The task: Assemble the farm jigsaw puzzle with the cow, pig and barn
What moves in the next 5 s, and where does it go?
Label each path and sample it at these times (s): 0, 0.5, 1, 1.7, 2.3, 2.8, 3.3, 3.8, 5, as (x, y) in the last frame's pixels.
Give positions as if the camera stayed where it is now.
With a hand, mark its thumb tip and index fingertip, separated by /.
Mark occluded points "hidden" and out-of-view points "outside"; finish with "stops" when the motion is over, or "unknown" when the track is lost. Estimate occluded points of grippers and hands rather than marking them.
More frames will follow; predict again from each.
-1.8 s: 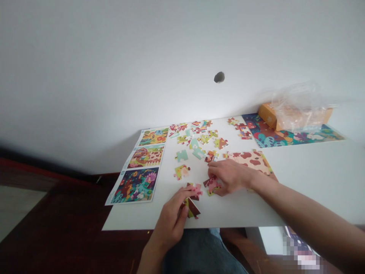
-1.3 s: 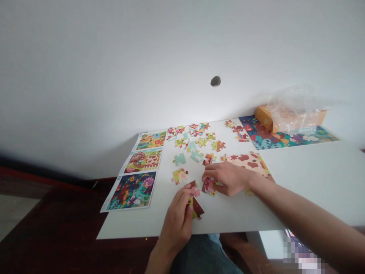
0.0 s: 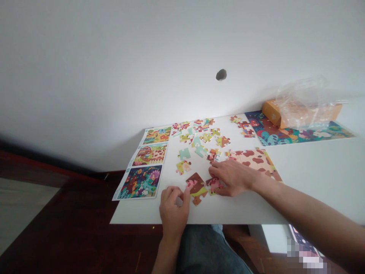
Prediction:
pink and brown corner puzzle piece: (195, 182) (203, 178) (201, 179) (212, 163) (215, 180) (222, 185) (223, 188) stops
pink pig edge puzzle piece: (214, 185) (216, 188) (213, 194) (207, 183) (200, 181) (200, 183) (200, 183) (193, 182) (195, 183)
green and brown edge puzzle piece: (200, 196) (199, 195) (184, 193) hidden hidden (182, 200) (200, 174) (207, 180) (206, 167)
left hand: (188, 190)/(186, 200) (195, 196)/(201, 178) (205, 200)/(212, 196) (204, 188)/(206, 184) (190, 184)/(193, 181) (185, 203)/(181, 192) (196, 176)/(190, 181) (191, 186)/(193, 179) (191, 187)/(195, 179)
right hand: (216, 191)/(216, 178) (209, 185)/(208, 173) (201, 184)/(206, 173) (213, 164)/(211, 161) (215, 174)/(216, 173) (222, 177)/(225, 174) (204, 183)/(205, 182) (207, 174)/(202, 172) (207, 173)/(206, 169)

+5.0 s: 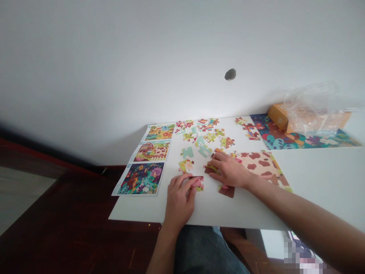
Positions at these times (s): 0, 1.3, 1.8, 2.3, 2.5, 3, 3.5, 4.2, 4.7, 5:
pink and brown corner puzzle piece: (227, 190) (227, 188) (217, 186) (214, 184) (211, 184) (212, 184) (211, 185) (210, 184) (210, 183) (205, 186)
pink pig edge puzzle piece: (197, 183) (199, 186) (198, 186) (197, 185) (196, 184) (197, 185) (197, 186) (198, 185) (198, 185) (204, 205)
left hand: (193, 186)/(198, 179) (197, 187)/(198, 180) (192, 185)/(196, 179) (195, 186)/(199, 179) (194, 187)/(201, 181) (195, 186)/(200, 180) (195, 187)/(202, 181) (194, 189)/(204, 183) (194, 192)/(204, 181) (201, 202)/(210, 191)
right hand: (211, 173)/(209, 169) (226, 178)/(226, 176) (222, 186)/(229, 176) (217, 192)/(208, 168) (211, 194)/(213, 174) (220, 191)/(206, 169) (219, 191)/(210, 176) (210, 189)/(206, 174) (225, 170)/(212, 166) (224, 170)/(214, 166)

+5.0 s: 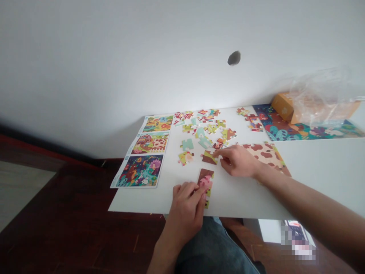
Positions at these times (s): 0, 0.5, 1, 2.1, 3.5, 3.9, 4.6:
pink and brown corner puzzle piece: (206, 178) (195, 181) (193, 183) (200, 182) stops
pink pig edge puzzle piece: (205, 197) (208, 194) (209, 183) (217, 183) stops
green and brown edge puzzle piece: (210, 158) (211, 157) (211, 158) (213, 158) (203, 158) (203, 157) (198, 164)
left hand: (201, 194)/(210, 183) (196, 197)/(200, 185) (210, 201)/(201, 186) (214, 204)/(213, 188) (178, 127)/(181, 125) (183, 128)/(187, 127) (180, 128)/(184, 127)
right hand: (225, 162)/(214, 159) (225, 163)/(214, 161) (215, 164)/(213, 156) (221, 162)/(217, 153) (212, 160)/(204, 159) (206, 163)/(204, 154) (204, 172)/(197, 165)

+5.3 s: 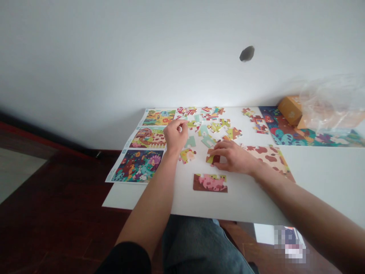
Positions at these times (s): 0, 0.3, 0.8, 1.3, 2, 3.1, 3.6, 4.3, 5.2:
pink and brown corner puzzle piece: (201, 182) (201, 182) (197, 182) (191, 176) (192, 176) (194, 174) stops
pink pig edge puzzle piece: (219, 183) (219, 183) (219, 182) (209, 175) stops
green and brown edge puzzle piece: (213, 158) (219, 158) (222, 159) (226, 167) (223, 175) (224, 178) stops
lime green and peach puzzle piece: (187, 155) (187, 155) (187, 155) (187, 155) (187, 155) (187, 155) (188, 155) (197, 160) (196, 161)
left hand: (184, 124)/(188, 123) (197, 130)/(199, 129) (215, 190)/(219, 194) (210, 178)/(212, 185) (210, 178)/(211, 186) (183, 126)/(183, 133) (195, 159)/(194, 153) (203, 156)/(195, 153) (203, 162)/(200, 155)
right hand: (216, 164)/(209, 158) (221, 165)/(214, 158) (220, 161)/(216, 156) (230, 174)/(222, 165) (224, 180)/(229, 173) (222, 174)/(232, 180) (218, 181)/(220, 176) (219, 178)/(215, 172) (213, 185)/(205, 172)

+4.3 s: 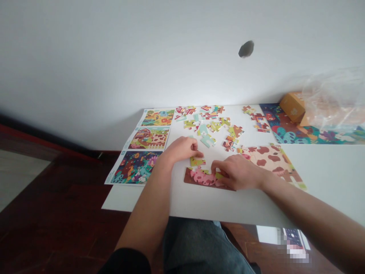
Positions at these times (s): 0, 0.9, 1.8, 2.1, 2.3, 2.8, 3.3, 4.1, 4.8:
left hand: (202, 156)/(194, 153) (203, 163)/(200, 155) (201, 162)/(200, 152) (202, 164)/(202, 155) (201, 162)/(202, 154) (199, 166)/(203, 153) (198, 138)/(196, 140) (204, 152)/(207, 139) (183, 130)/(186, 127)
right hand: (220, 179)/(215, 173) (213, 186)/(205, 173) (210, 178)/(205, 169) (210, 178)/(206, 169) (210, 178)/(205, 169) (210, 178)/(206, 170) (219, 174)/(214, 160) (215, 181)/(206, 164) (219, 155)/(215, 155)

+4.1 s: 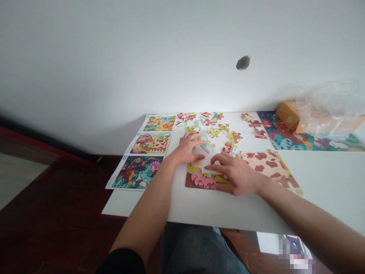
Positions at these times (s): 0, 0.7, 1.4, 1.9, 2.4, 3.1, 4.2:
red and white patterned puzzle piece: (229, 148) (229, 148) (229, 148) (229, 148) (229, 148) (226, 148) (229, 139)
left hand: (204, 157)/(207, 144) (184, 135)/(187, 133) (193, 143)/(192, 140) (194, 143)/(192, 139) (196, 146)/(192, 139) (194, 143)/(192, 134) (211, 145)/(207, 150)
right hand: (214, 186)/(206, 169) (219, 160)/(215, 161) (237, 142)/(234, 141) (245, 148)/(248, 148) (246, 154)/(252, 154) (223, 156)/(224, 146) (220, 149)/(223, 153)

